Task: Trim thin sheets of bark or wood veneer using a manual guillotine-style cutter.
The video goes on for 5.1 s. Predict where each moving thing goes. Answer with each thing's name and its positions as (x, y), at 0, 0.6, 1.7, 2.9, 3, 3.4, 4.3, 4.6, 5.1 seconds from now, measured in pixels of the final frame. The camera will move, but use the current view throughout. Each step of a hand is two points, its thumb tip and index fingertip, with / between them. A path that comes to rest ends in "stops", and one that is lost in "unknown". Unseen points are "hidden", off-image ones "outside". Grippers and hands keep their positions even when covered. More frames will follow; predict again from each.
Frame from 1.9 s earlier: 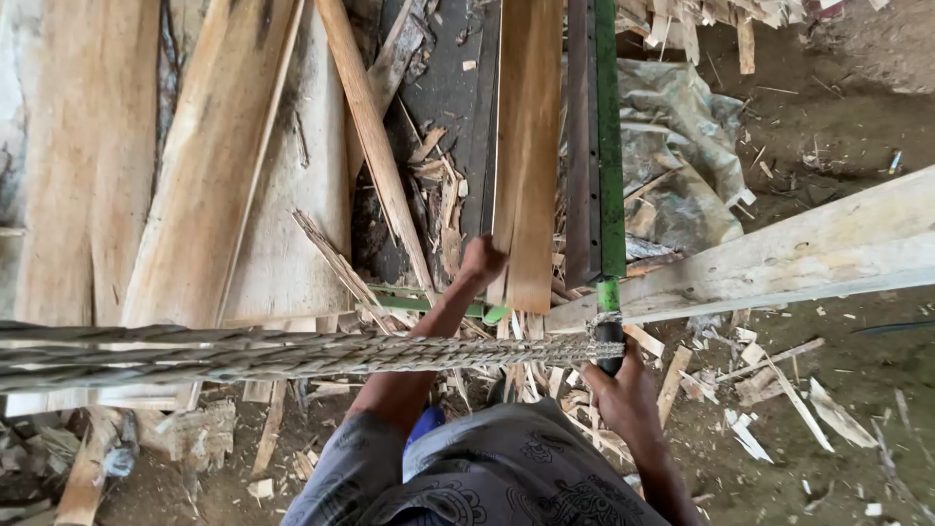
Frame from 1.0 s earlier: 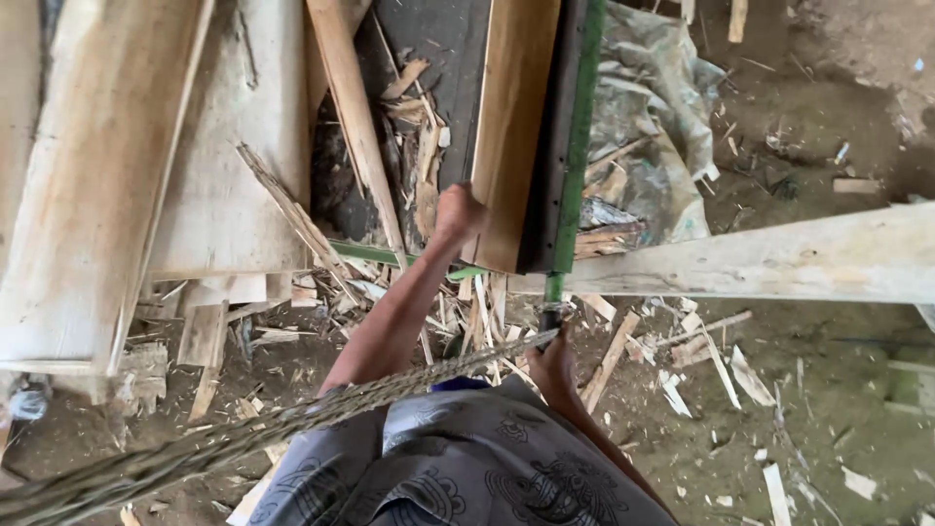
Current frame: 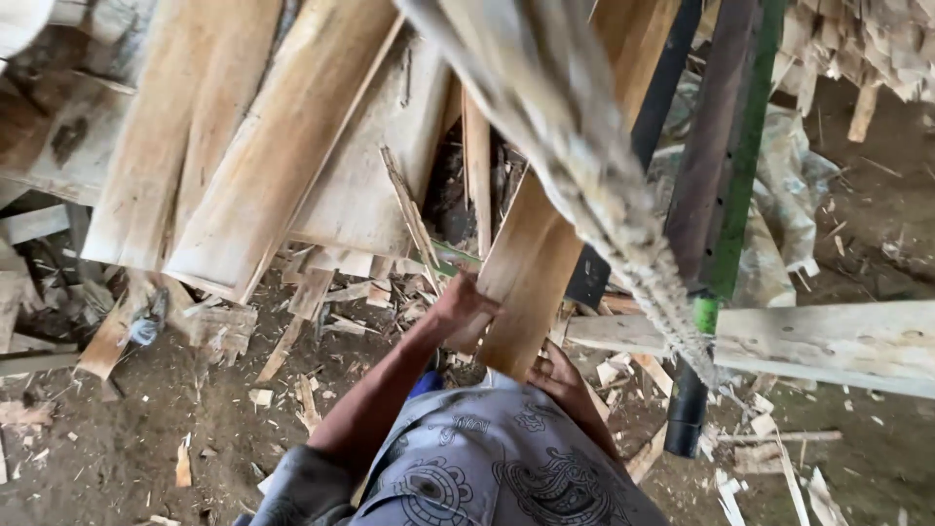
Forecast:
green guillotine blade arm with black handle: (723, 168) (723, 168) (723, 168) (723, 168) (737, 242) (723, 258) (710, 238) (725, 231) (730, 222)
wide golden-brown veneer sheet: (562, 205) (362, 113) hidden hidden hidden hidden hidden hidden hidden
narrow tan veneer strip: (476, 146) (467, 78) (498, 105) (461, 125) (414, 122) (400, 159) (404, 219) (427, 236) (491, 175)
left hand: (482, 288)/(484, 286) (401, 295)/(398, 284) (463, 280)/(465, 267) (526, 168)/(531, 169) (513, 174)/(516, 173) (550, 202)/(544, 201) (517, 177)/(541, 197) (458, 278)/(441, 226) (354, 284)/(356, 278)
right hand: (543, 373)/(538, 346) (522, 341)/(506, 325) (504, 328)/(503, 320) (724, 428)/(690, 389) (706, 425)/(689, 388) (665, 417)/(698, 383) (651, 409)/(667, 387) (665, 417)/(681, 390) (658, 405)/(676, 390)

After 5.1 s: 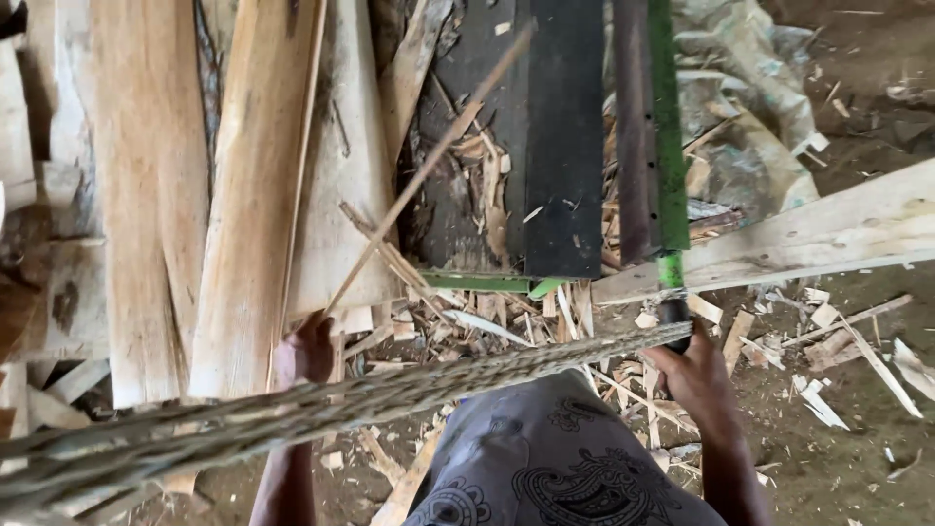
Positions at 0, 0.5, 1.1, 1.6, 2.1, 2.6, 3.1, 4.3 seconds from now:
green guillotine blade arm with black handle: (650, 139) (654, 127) (642, 124) (641, 130) (629, 130) (627, 126) (626, 134) (630, 139)
narrow tan veneer strip: (428, 165) (526, 163) (568, 132) (571, 144) (582, 136) (584, 130) (588, 135) (574, 133)
left hand: (328, 318)/(331, 311) (507, 325)/(507, 320) (564, 273)/(553, 230) (545, 285)/(542, 242) (573, 261)/(567, 221) (577, 233)/(574, 201) (577, 230)/(576, 198) (571, 213)/(562, 198)
right hand: (645, 344)/(664, 322) (638, 334)/(651, 297) (631, 343)/(653, 306) (635, 356)/(653, 321) (636, 344)/(655, 313) (634, 344)/(660, 306) (637, 342)/(660, 310) (626, 342)/(644, 318)

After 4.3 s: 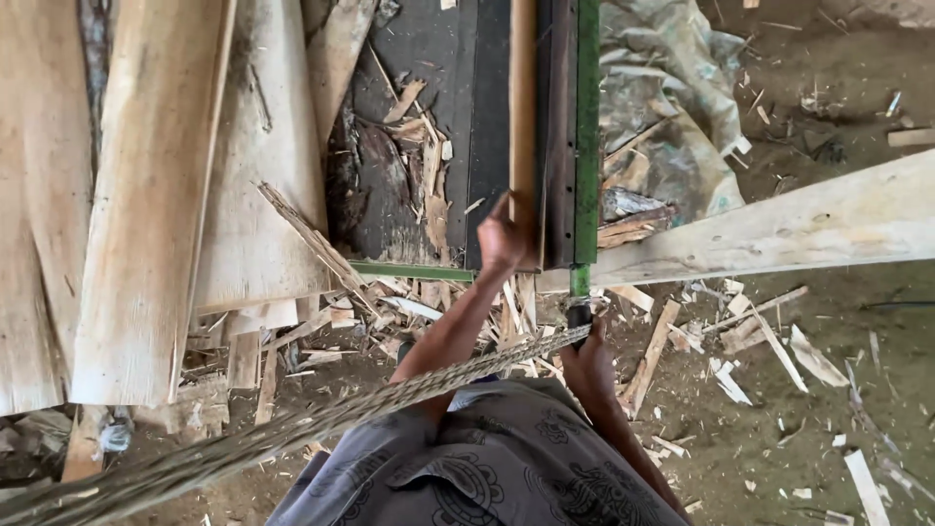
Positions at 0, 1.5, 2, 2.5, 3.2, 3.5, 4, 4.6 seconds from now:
green guillotine blade arm with black handle: (574, 146) (579, 201) (579, 201) (579, 201) (553, 157) (541, 143) (542, 148) (541, 164)
narrow tan veneer strip: (523, 124) (426, 131) (470, 156) (483, 177) (522, 141) (524, 129) (530, 141) (523, 154)
left hand: (518, 208)/(510, 191) (437, 291)/(450, 285) (451, 334)/(465, 326) (484, 305)/(497, 293) (518, 284)/(505, 247) (514, 247)/(515, 237) (516, 238)/(516, 227) (511, 242)/(513, 235)
right hand: (568, 341)/(586, 316) (567, 377)/(573, 369) (587, 473)/(600, 449) (630, 363)/(641, 333) (572, 373)/(590, 332) (565, 363)/(578, 327) (551, 355)/(576, 330) (561, 350)/(587, 322)

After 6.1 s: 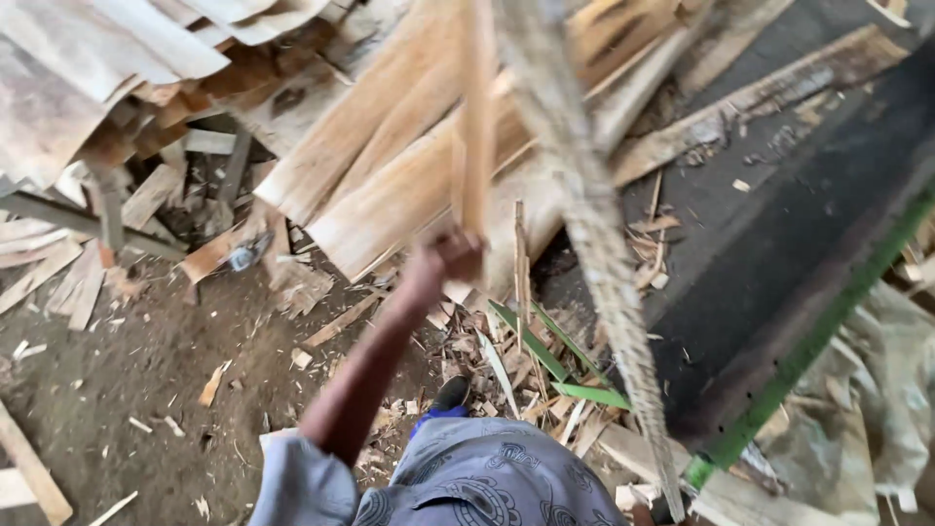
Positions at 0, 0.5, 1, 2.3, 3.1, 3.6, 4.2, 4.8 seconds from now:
green guillotine blade arm with black handle: hidden hidden (827, 291) (844, 306) stops
wide veneer sheet with dark streaks: (446, 168) (446, 168) (446, 168) (633, 226) (630, 253) (670, 271) (673, 272) (659, 259)
long pale veneer strip: hidden hidden hidden (631, 195) (605, 239) (606, 236) (566, 140) (512, 161)
left hand: (458, 233)/(476, 240) (412, 235)/(379, 191) (331, 237)/(283, 231) (543, 415)/(567, 392) (573, 324)/(547, 292) (551, 297)/(556, 302) (471, 228)/(474, 225) (396, 255)/(397, 254)

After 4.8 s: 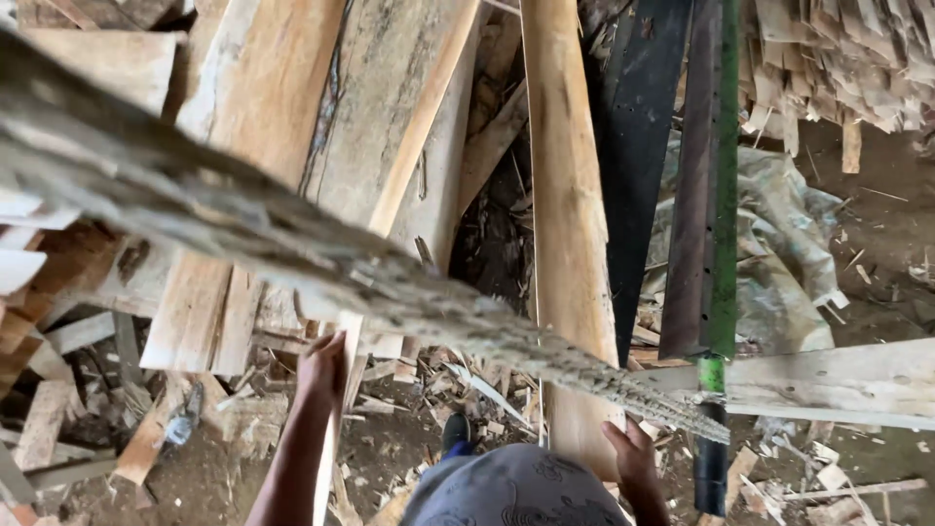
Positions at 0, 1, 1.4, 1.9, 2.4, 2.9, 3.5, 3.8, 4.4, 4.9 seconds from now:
green guillotine blade arm with black handle: (706, 197) (706, 197) (706, 197) (706, 197) (696, 206) (693, 213) (665, 213) (680, 214) (663, 226) (668, 235)
wide veneer sheet with dark streaks: (570, 219) (536, 189) (570, 217) (607, 227) (606, 237) (618, 225) (618, 229) (624, 226) (610, 230) (591, 236)
long pale veneer strip: (383, 219) (420, 257) (322, 261) stops
left hand: (340, 340)/(343, 338) (345, 447)/(347, 444) (454, 359)/(457, 364) (549, 369)/(552, 366) (563, 374)/(565, 360) (570, 364)/(573, 340) (571, 355)/(578, 334) (578, 322)/(591, 304) (581, 302)/(590, 285) (551, 300)/(562, 283)
right hand: (606, 420)/(605, 408) (566, 331)/(561, 344) (571, 407)/(566, 395) (598, 423)/(596, 413) (704, 436)/(689, 408) (687, 447)/(697, 411) (638, 442)/(650, 428) (685, 445)/(691, 425) (663, 442)/(682, 415) (647, 433)/(668, 412)

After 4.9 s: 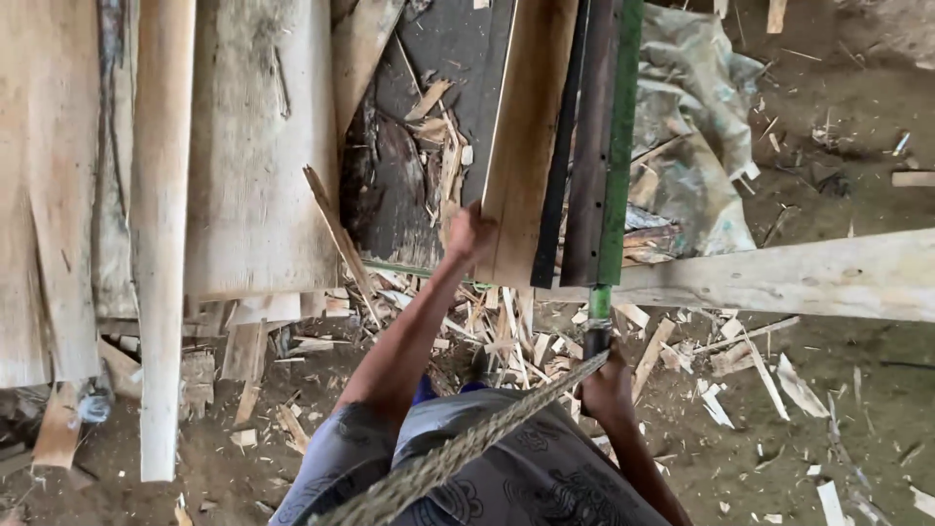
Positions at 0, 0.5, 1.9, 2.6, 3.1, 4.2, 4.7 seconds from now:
green guillotine blade arm with black handle: (603, 153) (624, 154) (638, 109) (629, 124) (635, 130) (617, 146) (622, 144)
wide veneer sheet with dark streaks: (526, 143) (527, 133) (526, 128) (530, 149) (526, 178) (543, 173) (551, 131)
left hand: (482, 223)/(494, 202) (559, 239)/(525, 196) (483, 293)/(468, 258) (485, 301)/(468, 272) (484, 331)/(467, 296) (500, 305)/(486, 275) (520, 219)/(509, 183)
right hand: (578, 358)/(600, 333) (598, 364)/(611, 336) (600, 360)/(603, 348) (601, 375)/(610, 353) (622, 377)/(622, 353) (572, 365)/(582, 358) (591, 369)/(606, 348)

